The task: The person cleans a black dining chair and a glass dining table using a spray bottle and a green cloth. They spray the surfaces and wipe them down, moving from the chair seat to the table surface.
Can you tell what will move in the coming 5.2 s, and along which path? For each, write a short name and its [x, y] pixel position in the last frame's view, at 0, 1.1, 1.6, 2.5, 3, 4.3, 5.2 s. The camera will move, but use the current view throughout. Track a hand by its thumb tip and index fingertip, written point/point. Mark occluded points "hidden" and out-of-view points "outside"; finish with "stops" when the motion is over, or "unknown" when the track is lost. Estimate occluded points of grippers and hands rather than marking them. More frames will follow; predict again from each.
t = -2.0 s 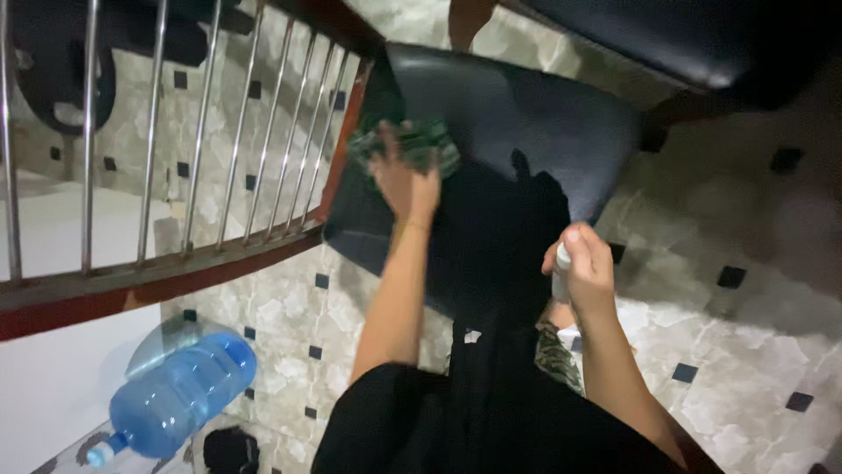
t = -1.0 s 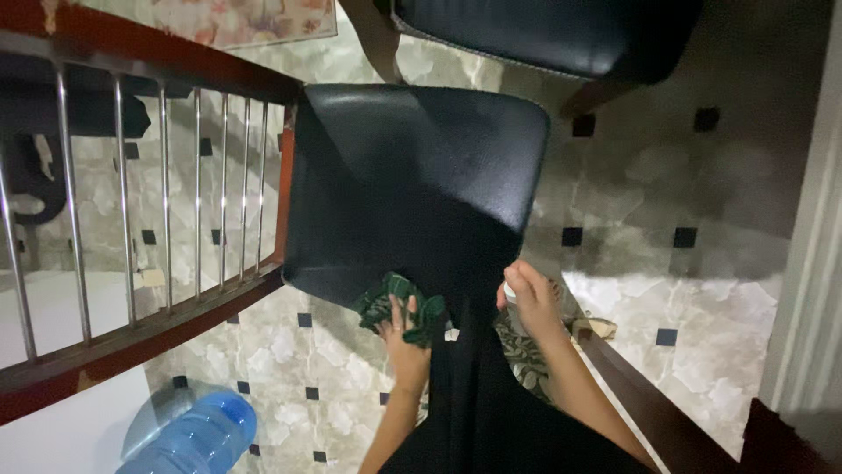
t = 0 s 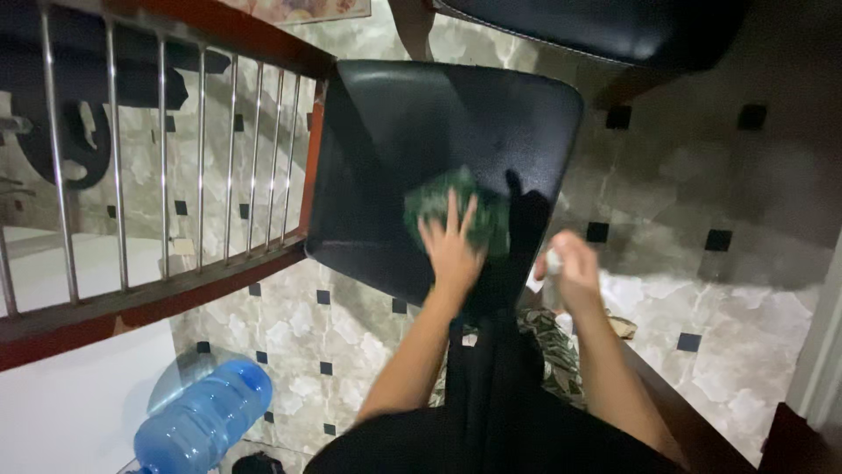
green patterned cloth: [455, 211] [549, 116] [481, 292] [362, 210] [376, 272] outside outside
small white spray bottle: [553, 279] [603, 265] [585, 281] [527, 273] [537, 272] [662, 21] outside
left hand: [485, 248]/[474, 201] [569, 158]/[575, 112] [498, 321]/[501, 287] [388, 215]/[360, 195] [394, 272]/[370, 251] outside outside
right hand: [558, 238]/[549, 254] [628, 224]/[605, 238] [598, 245]/[584, 261] [532, 235]/[524, 253] [542, 229]/[530, 245] outside outside

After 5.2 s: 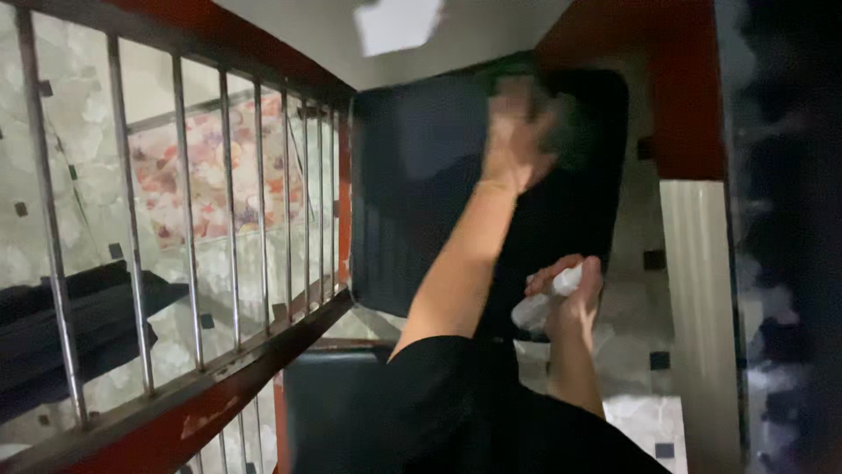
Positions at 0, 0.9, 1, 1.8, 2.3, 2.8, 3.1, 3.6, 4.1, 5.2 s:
green patterned cloth: [533, 116] [413, 263] [396, 252] [511, 253] [493, 154] [415, 225] [412, 228] [378, 264] [497, 194] [446, 214]
small white spray bottle: [546, 299] [523, 279] [495, 260] [566, 306] [557, 310] [487, 239] [489, 259] [502, 311] [533, 315] [520, 300]
left hand: [553, 156]/[552, 101] [434, 270]/[423, 241] [414, 254]/[396, 229] [527, 296]/[537, 248] [533, 167]/[496, 130] [443, 246]/[410, 209] [442, 234]/[407, 207] [407, 260]/[362, 239] [507, 215]/[497, 175] [455, 245]/[443, 202]
right hand: [594, 258]/[562, 272] [521, 246]/[519, 263] [488, 230]/[490, 254] [595, 263]/[573, 283] [586, 266]/[571, 281] [480, 201]/[482, 234] [481, 220]/[484, 252] [495, 264]/[494, 290] [543, 267]/[531, 287] [533, 272]/[520, 289]

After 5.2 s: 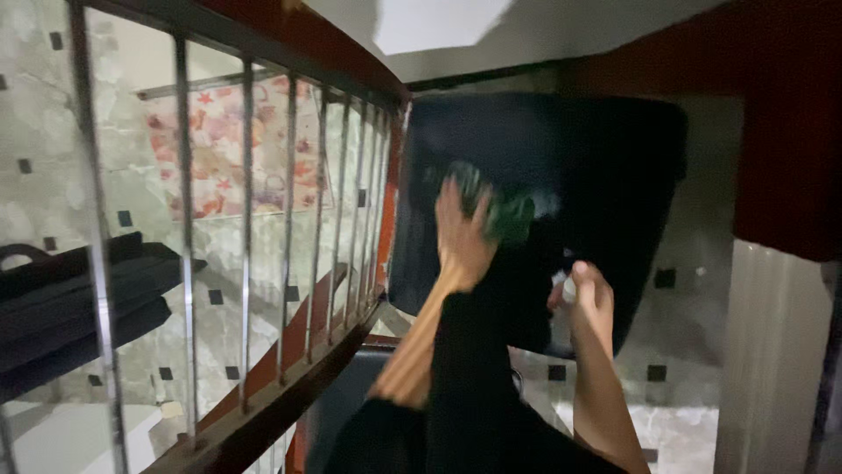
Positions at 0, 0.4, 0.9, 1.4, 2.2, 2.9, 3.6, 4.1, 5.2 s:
green patterned cloth: [489, 205] [459, 118] [437, 261] [435, 211] [545, 320] [476, 278] outside [126, 68] [437, 249]
small white spray bottle: [564, 295] [553, 302] [526, 313] [511, 305] [595, 341] [595, 356] [552, 325] [532, 301] [518, 311]
left hand: [495, 237]/[488, 192] [481, 134]/[442, 102] [447, 267]/[421, 243] [443, 223]/[421, 198] [541, 331]/[551, 294] [479, 284]/[477, 265] outside [170, 129]/[68, 33] [438, 259]/[432, 229]
right hand: [581, 267]/[564, 283] [571, 260]/[553, 279] [529, 270]/[521, 290] [513, 266]/[503, 287] [611, 303]/[592, 323] [605, 307]/[589, 327] [545, 261]/[536, 289] [524, 232]/[515, 264] [520, 267]/[509, 283]

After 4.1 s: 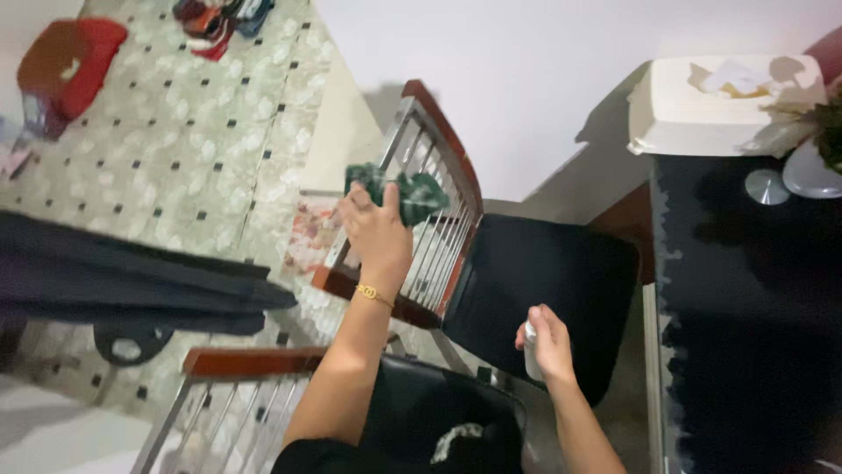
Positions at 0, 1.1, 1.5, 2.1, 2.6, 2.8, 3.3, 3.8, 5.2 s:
green patterned cloth: [399, 194] [477, 333] [511, 265] [480, 380] [538, 297] [573, 382] [571, 367] [505, 317] [469, 348]
small white spray bottle: [533, 350] [527, 384] [549, 362] [562, 385] [578, 409] [583, 435] [567, 450] [552, 456] [546, 454]
left hand: [400, 215]/[389, 181] [476, 341]/[477, 318] [521, 290]/[511, 255] [489, 392]/[477, 364] [551, 319]/[539, 292] [570, 399]/[584, 376] [567, 376]/[579, 344] [498, 324]/[504, 299] [477, 348]/[467, 334]
right hand: [534, 307]/[527, 328] [533, 352]/[524, 365] [559, 331]/[550, 347] [568, 359]/[563, 377] [596, 375]/[583, 394] [604, 409]/[590, 417] [584, 427]/[574, 439] [564, 427]/[557, 435] [563, 432]/[550, 435]

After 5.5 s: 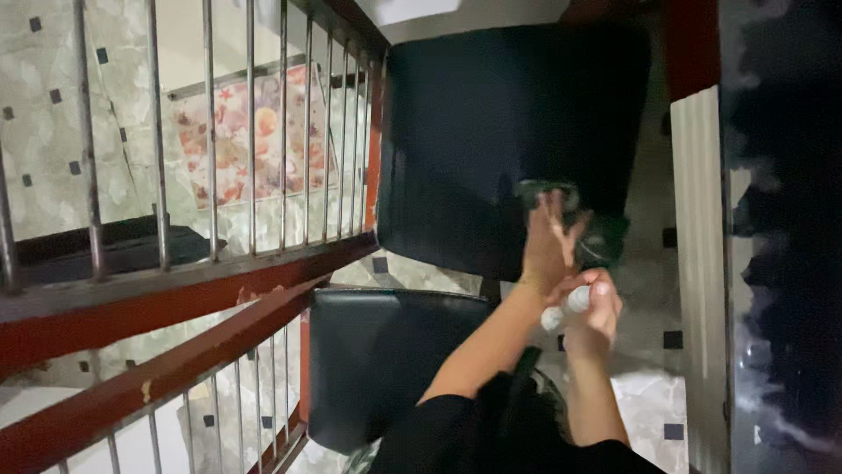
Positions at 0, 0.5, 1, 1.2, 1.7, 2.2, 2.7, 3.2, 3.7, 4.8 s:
green patterned cloth: [575, 224] [416, 235] [455, 440] [471, 375] [475, 448] [378, 450] [452, 452] [462, 440] [396, 352] [336, 439]
small white spray bottle: [566, 308] [596, 374] [529, 471] outside outside [465, 443] [492, 457] outside [478, 465] [417, 451]
left hand: [577, 240]/[583, 207] [427, 255]/[422, 233] [446, 457]/[455, 433] [485, 390]/[478, 361] [467, 461]/[470, 448] [402, 458]/[369, 453] [471, 458]/[454, 435] [468, 460]/[455, 435] [421, 380]/[388, 356] [348, 439]/[330, 431]
right hand: [604, 282]/[574, 288] [648, 357]/[611, 345] [538, 431]/[529, 444] [540, 455]/[531, 466] outside [453, 428]/[466, 438] [483, 431]/[490, 444] [522, 463]/[518, 473] [476, 431]/[475, 445] [409, 427]/[416, 441]

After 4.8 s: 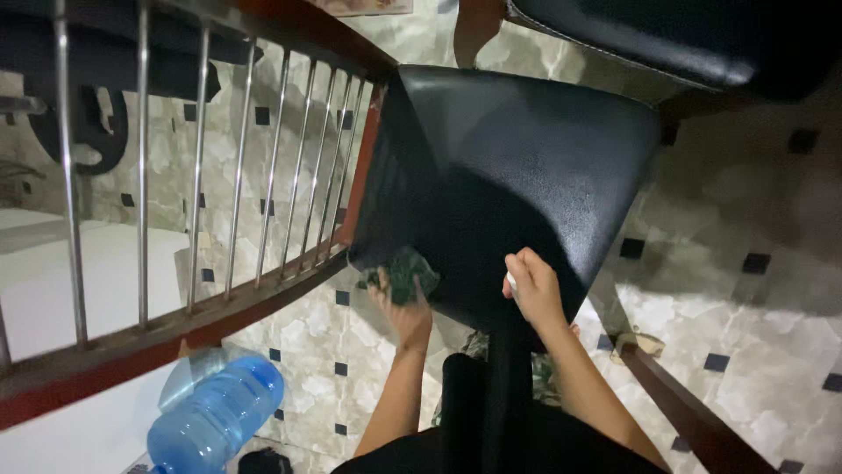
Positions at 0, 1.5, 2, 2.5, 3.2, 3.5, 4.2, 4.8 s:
green patterned cloth: [401, 275] [376, 262] [539, 106] [635, 229] [602, 271] [491, 306] [537, 330] outside
small white spray bottle: [513, 283] [524, 288] [565, 296] [622, 352] [642, 392] [614, 386] [624, 382] outside
left hand: [415, 277]/[396, 266] [391, 266]/[363, 251] [552, 133]/[517, 93] [630, 257]/[646, 215] [613, 295]/[614, 255] [504, 324]/[487, 290] [513, 329]/[493, 316] outside
right hand: [509, 253]/[511, 274] [529, 249]/[522, 265] [578, 259]/[564, 272] [642, 320]/[621, 329] [663, 361]/[638, 364] [624, 354]/[608, 361] [633, 346]/[615, 358] unknown

